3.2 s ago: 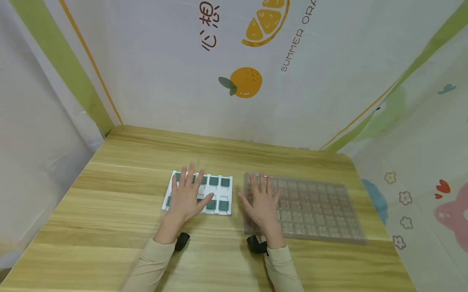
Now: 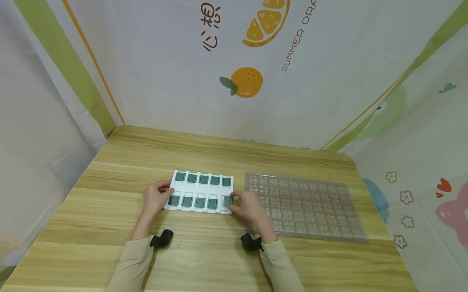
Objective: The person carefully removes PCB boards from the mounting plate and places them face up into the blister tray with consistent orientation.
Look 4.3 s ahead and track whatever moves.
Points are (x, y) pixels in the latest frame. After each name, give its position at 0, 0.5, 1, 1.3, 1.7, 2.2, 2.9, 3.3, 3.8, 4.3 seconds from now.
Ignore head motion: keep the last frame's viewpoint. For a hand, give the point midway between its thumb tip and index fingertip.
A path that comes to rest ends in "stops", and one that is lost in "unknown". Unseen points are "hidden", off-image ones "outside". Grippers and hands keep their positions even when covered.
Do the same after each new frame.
small green square PCB: (229, 201) (234, 197) (243, 193) (248, 190) (252, 185) (254, 178) stops
right hand: (226, 202) (231, 198) (239, 195) (245, 192) (250, 187) (251, 179) stops

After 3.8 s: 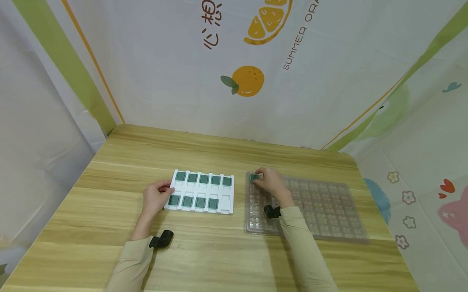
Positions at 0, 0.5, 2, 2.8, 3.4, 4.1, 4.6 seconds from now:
small green square PCB: (214, 204) (214, 204) (214, 204) (214, 204) (213, 203) (216, 200) (223, 195)
right hand: (251, 178) (249, 180) (223, 194) (211, 203) (210, 204) (213, 201) (220, 197)

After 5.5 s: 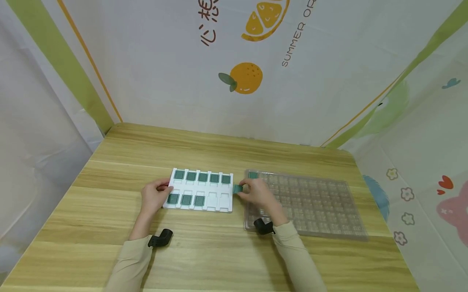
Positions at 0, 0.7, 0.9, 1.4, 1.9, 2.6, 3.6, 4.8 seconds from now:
small green square PCB: (238, 189) (251, 184) (255, 183) (263, 178) stops
right hand: (235, 191) (248, 186) (252, 184) (261, 179) (262, 177) (261, 178) (255, 181) (234, 191)

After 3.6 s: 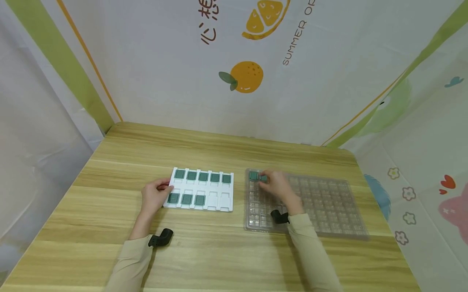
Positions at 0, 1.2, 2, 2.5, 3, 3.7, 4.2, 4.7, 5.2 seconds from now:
small green square PCB: (200, 200) (200, 200) (200, 200) (200, 200) (200, 200) (203, 197) (214, 191) (227, 185) (240, 183)
right hand: (255, 180) (234, 190) (208, 196) (198, 201) (197, 201) (199, 198) (211, 192) (223, 188) (237, 184)

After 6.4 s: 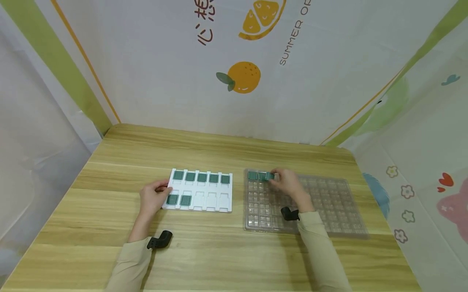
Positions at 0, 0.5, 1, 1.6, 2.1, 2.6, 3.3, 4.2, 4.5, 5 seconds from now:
right hand: (266, 177) (270, 177) (271, 176) (270, 177) (264, 177) (251, 180) (235, 183) (205, 191) (195, 195) (183, 201)

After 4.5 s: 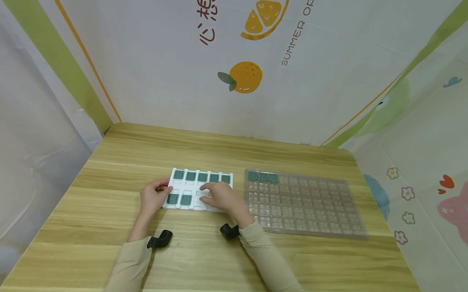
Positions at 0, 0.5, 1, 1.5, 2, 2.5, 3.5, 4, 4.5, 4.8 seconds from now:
small green square PCB: (186, 200) (186, 200) (185, 200) (187, 198) (201, 191) (221, 186) (248, 181) (253, 184) stops
right hand: (196, 195) (184, 200) (182, 201) (183, 199) (197, 191) (217, 187) (244, 183) (249, 185) stops

